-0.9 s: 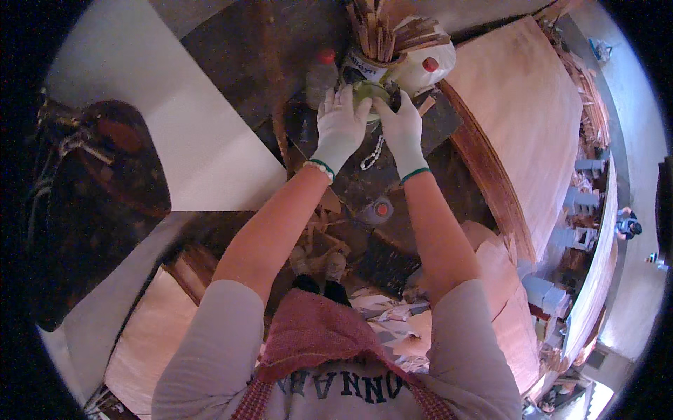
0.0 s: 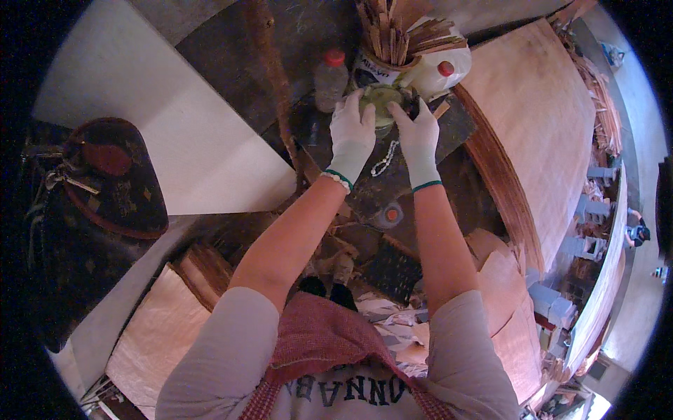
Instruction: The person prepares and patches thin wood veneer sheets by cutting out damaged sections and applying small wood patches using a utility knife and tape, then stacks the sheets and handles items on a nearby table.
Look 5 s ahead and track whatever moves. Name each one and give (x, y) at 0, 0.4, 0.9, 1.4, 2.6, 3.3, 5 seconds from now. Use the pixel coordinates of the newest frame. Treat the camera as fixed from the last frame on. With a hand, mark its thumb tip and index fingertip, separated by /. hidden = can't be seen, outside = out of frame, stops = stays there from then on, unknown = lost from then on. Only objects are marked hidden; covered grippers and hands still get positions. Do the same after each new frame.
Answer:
round green jar lid: (381, 102) (382, 101) (380, 101) (381, 98) (380, 100) (392, 97) (417, 146)
small dark utility knife: (411, 105) (414, 109) (414, 113) (420, 102) (409, 126) (414, 125) (423, 205)
left hand: (370, 106)/(357, 91) (368, 109)/(359, 91) (361, 100)/(356, 84) (366, 101)/(360, 84) (364, 77)/(364, 76) (377, 81)/(370, 79) (343, 250)/(344, 245)
right hand: (393, 105)/(405, 97) (397, 109)/(404, 99) (403, 108)/(404, 101) (406, 97)/(405, 94) (393, 118)/(401, 115) (398, 121)/(411, 116) (433, 193)/(429, 194)

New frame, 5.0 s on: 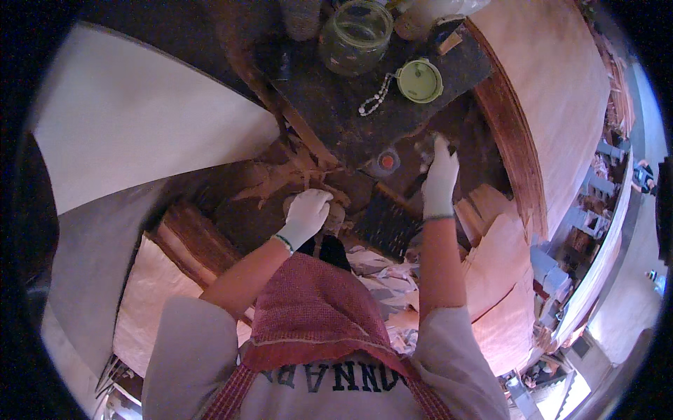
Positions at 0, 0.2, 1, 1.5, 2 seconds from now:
blue water jug with red cap: (384, 163) (384, 163) (352, 173) (331, 246) (313, 301)
small dark utility knife: (426, 153) (378, 243) (346, 285) hidden hidden
left hand: (328, 204)/(329, 197) (348, 191)/(348, 180) (332, 190)/(328, 175) (311, 242)/(305, 220) (290, 277)/(273, 225)
right hand: (438, 140)/(433, 140) (374, 240)/(380, 236) (347, 290)/(351, 278) (356, 235)/(368, 224) (353, 252)/(367, 235)

